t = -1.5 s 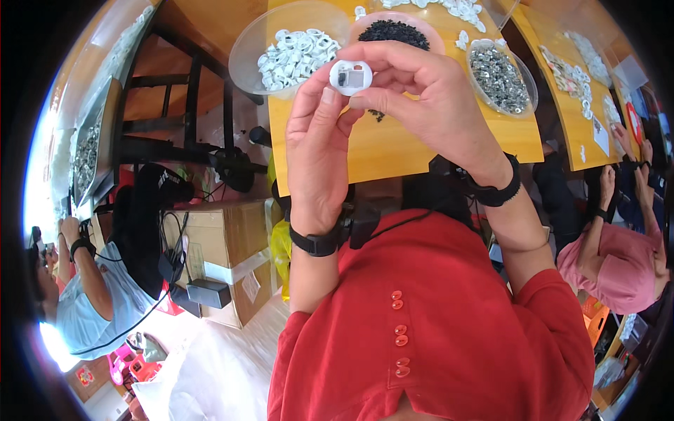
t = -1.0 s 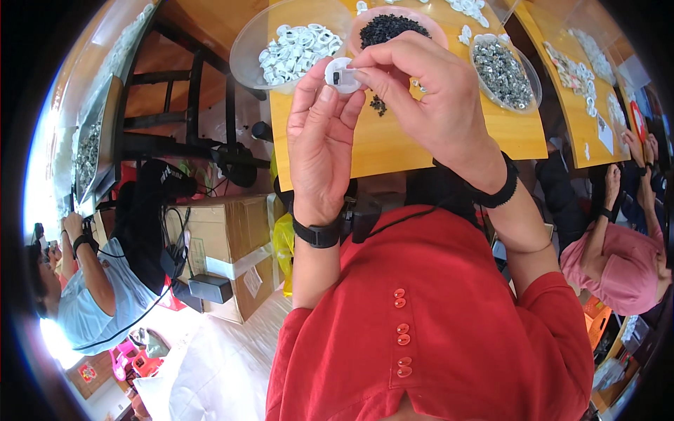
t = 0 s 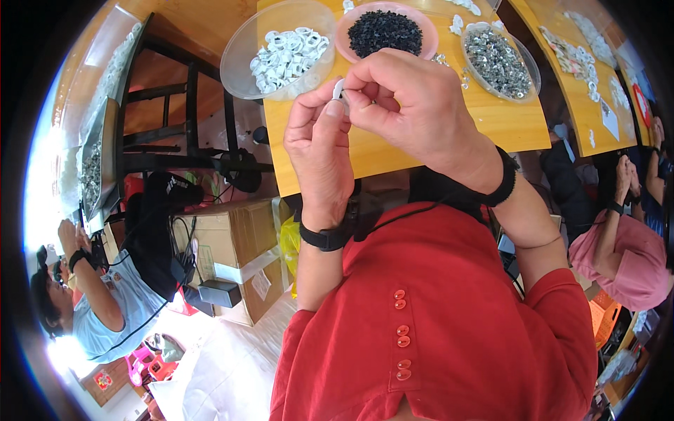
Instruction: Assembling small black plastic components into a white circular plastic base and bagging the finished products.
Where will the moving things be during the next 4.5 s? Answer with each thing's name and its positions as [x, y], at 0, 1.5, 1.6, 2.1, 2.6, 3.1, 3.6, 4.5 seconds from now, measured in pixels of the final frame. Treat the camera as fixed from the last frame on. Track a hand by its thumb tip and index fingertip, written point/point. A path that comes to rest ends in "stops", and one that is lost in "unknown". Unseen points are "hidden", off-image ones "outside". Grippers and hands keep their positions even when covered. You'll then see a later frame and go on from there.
white circular plastic base: [339, 91] [385, 115] [393, 115] [393, 110] [393, 106] [384, 96] stops
small silver metal clip: hidden hidden [437, 96] [417, 102] [399, 93] [400, 98] [391, 98] [391, 98]
left hand: [330, 100]/[333, 79] [373, 98]/[384, 97] [392, 99]/[401, 99] [409, 100]/[410, 99] [391, 94]/[393, 95] [367, 93]/[375, 80] [373, 101]/[366, 74] [369, 101]/[370, 81]
right hand: [358, 99]/[364, 92] [458, 92]/[459, 94] [442, 98]/[443, 100] [422, 103]/[420, 112] [407, 99]/[408, 98] [408, 102]/[413, 100] [399, 108]/[410, 100] [400, 100]/[403, 93]

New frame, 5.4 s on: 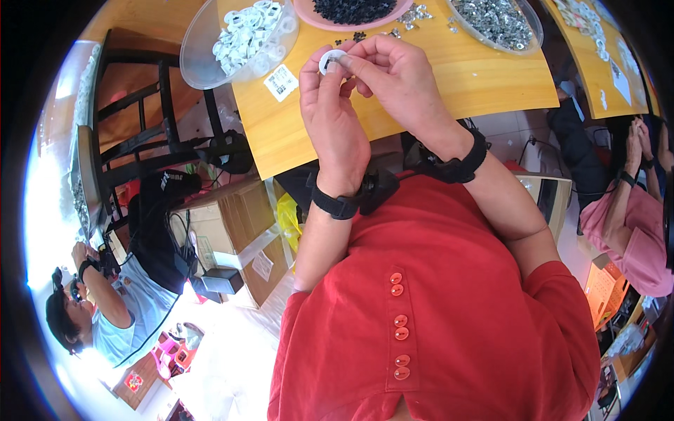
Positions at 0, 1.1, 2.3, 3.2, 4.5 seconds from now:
white circular plastic base: [333, 62] [328, 70] [329, 71] [329, 76] [332, 78]
small silver metal clip: [337, 61] [332, 68] [335, 70] [333, 73] [337, 76]
left hand: [334, 66]/[330, 51] [326, 76]/[322, 56] [322, 79]/[329, 60] stops
right hand: [346, 60]/[346, 60] [340, 68]/[341, 69] [344, 74]/[351, 71] [346, 76]/[344, 70] [354, 72]/[358, 74]

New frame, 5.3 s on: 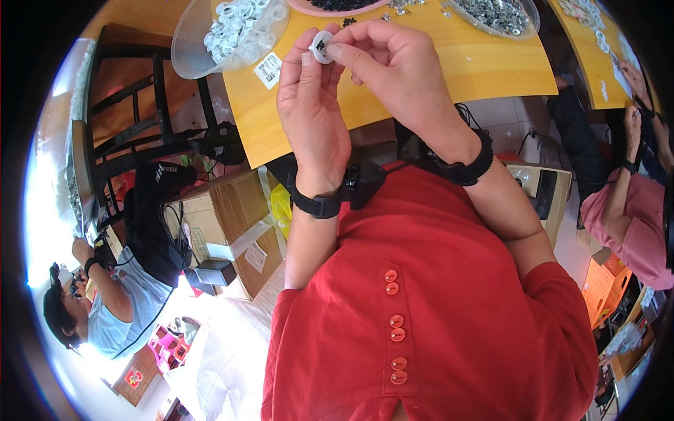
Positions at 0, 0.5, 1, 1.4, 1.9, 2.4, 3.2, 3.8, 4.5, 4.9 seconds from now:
white circular plastic base: [323, 47] [317, 49] [305, 50] [299, 70] [301, 76] [303, 79] outside outside hidden hidden
small silver metal clip: [326, 49] [335, 42] [389, 42] stops
left hand: [307, 56]/[312, 33] [303, 56]/[305, 34] [286, 63]/[296, 37] [275, 77]/[290, 59] [283, 83]/[293, 65] [285, 88]/[294, 69] [298, 88]/[303, 69] [291, 82]/[307, 62] [300, 88]/[313, 71] [299, 87]/[314, 70]
right hand: [336, 50]/[335, 43] [341, 52]/[341, 50] [386, 38]/[392, 42] outside outside/[279, 420] [183, 411]/[151, 390] [294, 100]/[283, 89] outside outside outside

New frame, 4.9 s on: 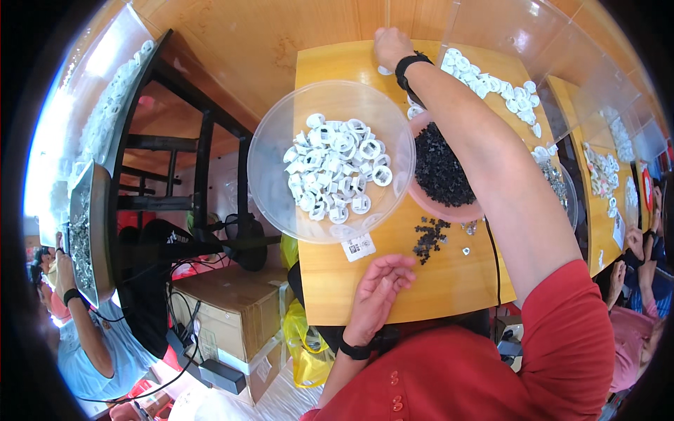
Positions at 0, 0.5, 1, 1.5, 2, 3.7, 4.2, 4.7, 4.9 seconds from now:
white circular plastic base: hidden [412, 153] [429, 326] [403, 308] [404, 312] [417, 304] [414, 298] [411, 289] [411, 284]
left hand: [387, 279]/[398, 257] [392, 280]/[402, 257] [398, 324]/[415, 283] [378, 326]/[385, 288] [379, 317]/[382, 274] [391, 303]/[405, 282] [392, 299]/[405, 278] [390, 289]/[402, 268] [388, 283]/[401, 267]
right hand: [379, 40]/[380, 42] [417, 134]/[395, 125] [444, 334]/[438, 314] [446, 330]/[444, 326] [426, 326]/[420, 329] [421, 314]/[420, 304] [419, 308]/[419, 299] [415, 304]/[421, 294] [414, 299]/[418, 290]

